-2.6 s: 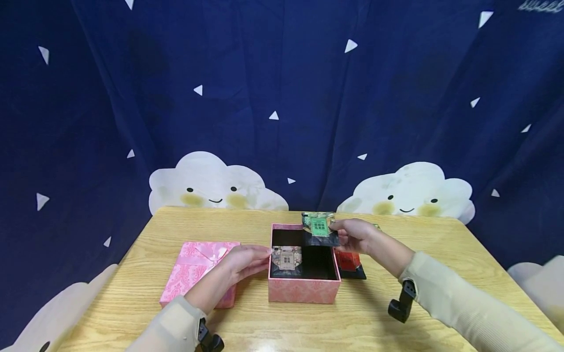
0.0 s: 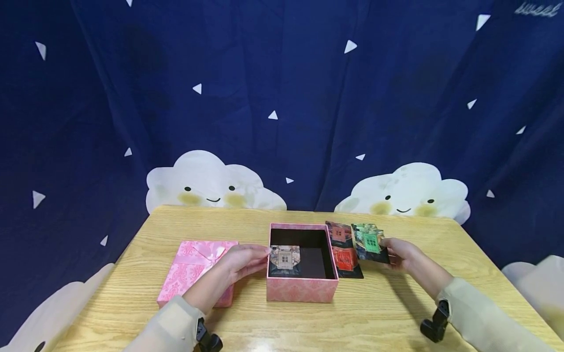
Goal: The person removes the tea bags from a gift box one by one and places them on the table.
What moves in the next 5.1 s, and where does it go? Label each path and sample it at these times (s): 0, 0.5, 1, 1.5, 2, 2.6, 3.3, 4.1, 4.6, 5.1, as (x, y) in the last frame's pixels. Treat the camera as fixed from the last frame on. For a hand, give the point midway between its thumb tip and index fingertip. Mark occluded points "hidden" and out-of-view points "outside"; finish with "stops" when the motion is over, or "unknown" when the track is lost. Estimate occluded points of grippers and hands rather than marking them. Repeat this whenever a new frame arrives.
green-label tea bag: hidden hidden (379, 262) (379, 265) (380, 266) (377, 273) stops

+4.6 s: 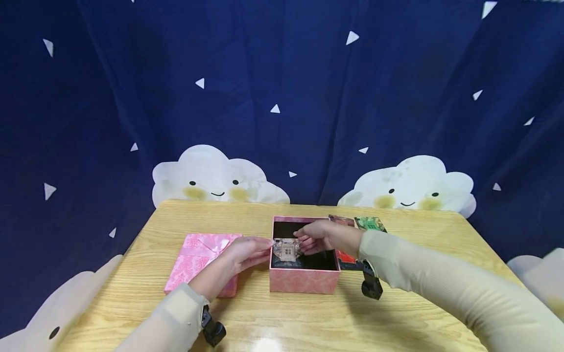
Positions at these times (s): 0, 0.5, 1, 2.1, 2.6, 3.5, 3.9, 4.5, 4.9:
pinkish-beige-label tea bag: (287, 252) (288, 253) (287, 252) (283, 247) (297, 248) (304, 237) (312, 236) (328, 238) (340, 241)
right hand: (298, 238) (299, 244) (297, 240) (291, 240) (306, 239) (316, 229) (324, 227) (342, 227) (351, 231)

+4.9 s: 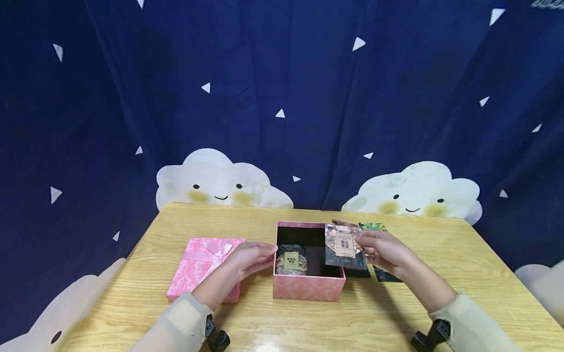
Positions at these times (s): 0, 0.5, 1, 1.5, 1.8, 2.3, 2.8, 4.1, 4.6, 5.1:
pinkish-beige-label tea bag: (345, 246) (359, 253) (371, 263) (370, 276) (360, 294) (360, 298) stops
right hand: (356, 237) (367, 244) (377, 254) (376, 270) (370, 284) (370, 291) (374, 291) (338, 236) (325, 233) (307, 234)

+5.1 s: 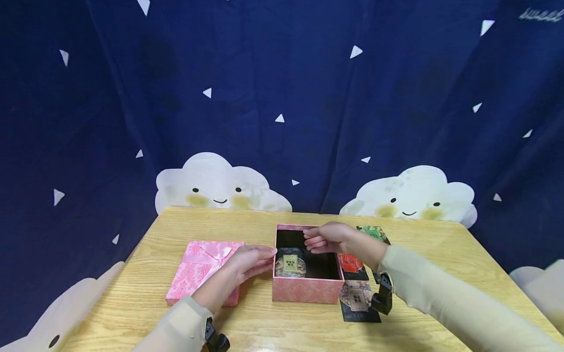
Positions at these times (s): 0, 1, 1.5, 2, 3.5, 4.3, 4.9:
yellow-label tea bag: (290, 262) (291, 262) (289, 259) (286, 256) (291, 263) (298, 250) (306, 235)
right hand: (306, 237) (302, 249) (299, 243) (291, 239) (296, 257) (306, 245) (314, 233)

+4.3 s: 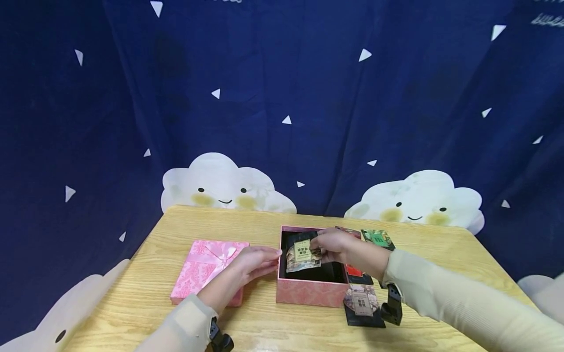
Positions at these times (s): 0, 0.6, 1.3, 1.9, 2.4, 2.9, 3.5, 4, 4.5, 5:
yellow-label tea bag: (303, 252) (311, 237) (329, 235) (344, 244) (355, 249) (368, 258) (382, 272) (395, 289) (406, 304) (406, 309)
right hand: (311, 247) (319, 235) (335, 235) (350, 240) (361, 249) (373, 257) (391, 268) (403, 285) (421, 300) (417, 305)

